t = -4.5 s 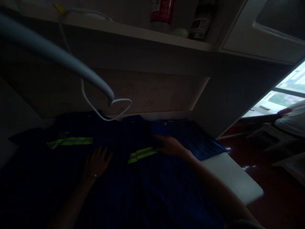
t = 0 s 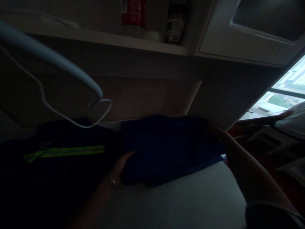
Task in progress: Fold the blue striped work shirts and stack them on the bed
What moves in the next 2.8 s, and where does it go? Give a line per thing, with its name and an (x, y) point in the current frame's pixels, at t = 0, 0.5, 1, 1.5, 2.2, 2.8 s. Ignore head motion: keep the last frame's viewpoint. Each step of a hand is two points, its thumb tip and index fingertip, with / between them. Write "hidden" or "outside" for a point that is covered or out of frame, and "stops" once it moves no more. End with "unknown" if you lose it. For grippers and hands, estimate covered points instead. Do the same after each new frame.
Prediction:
navy work shirt with wide reflective stripe: (169, 149) (171, 154) (169, 160) (165, 160) (169, 159) (173, 156)
navy work shirt with wide reflective stripe and logo: (55, 175) (55, 175) (55, 175) (55, 175) (55, 175) (30, 208)
left hand: (133, 151)/(135, 153) (142, 173)/(141, 167) (142, 150)/(141, 144) (145, 140)/(139, 135) (143, 163)/(142, 155) (53, 224)/(60, 215)

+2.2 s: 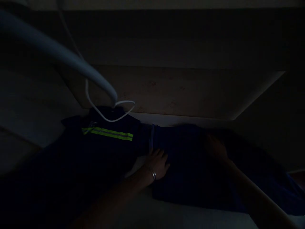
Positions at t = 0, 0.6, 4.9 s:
navy work shirt with wide reflective stripe: (203, 170) (275, 197) (275, 197)
navy work shirt with wide reflective stripe and logo: (88, 165) (68, 172) (150, 178)
left hand: (170, 164)/(168, 154) (95, 186)/(100, 181) unknown
right hand: (204, 140)/(203, 135) (138, 153)/(139, 145) (217, 148)/(219, 142)

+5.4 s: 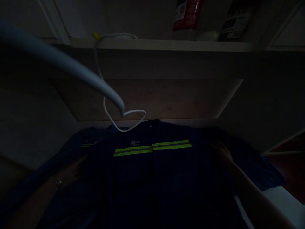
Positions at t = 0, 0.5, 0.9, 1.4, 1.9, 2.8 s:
navy work shirt with wide reflective stripe and logo: (155, 178) (156, 182) (163, 181) (161, 186) (165, 183) (160, 187)
left hand: (86, 156)/(86, 159) (98, 151)/(98, 146) (133, 163)/(132, 155) (100, 183)/(105, 172) (126, 166)/(123, 157) (131, 173)/(129, 163)

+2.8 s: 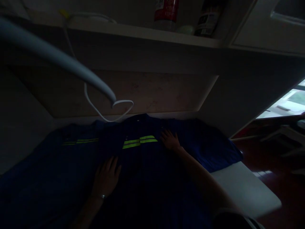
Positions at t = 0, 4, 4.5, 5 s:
navy work shirt with wide reflective stripe and logo: (148, 175) (150, 150) (153, 145) (198, 144)
right hand: (160, 137)/(161, 132) (172, 139)/(175, 137) (177, 123)/(177, 123) (219, 130)/(225, 123)

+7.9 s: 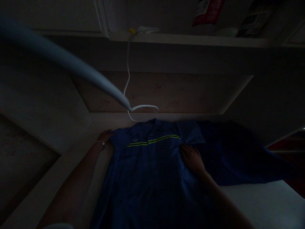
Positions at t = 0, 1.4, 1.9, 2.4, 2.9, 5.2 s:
lighter blue work shirt with thin stripes: (150, 178) (149, 183) (148, 180) (146, 176) (148, 172) (147, 181)
left hand: (113, 133)/(112, 130) outside/(134, 218) unknown
right hand: (182, 151)/(179, 146) outside/(177, 217) unknown

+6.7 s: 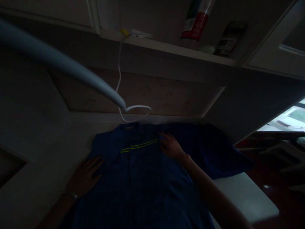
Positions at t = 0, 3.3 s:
lighter blue work shirt with thin stripes: (136, 178) (124, 176)
right hand: (162, 145)/(159, 144) (165, 137)/(167, 136)

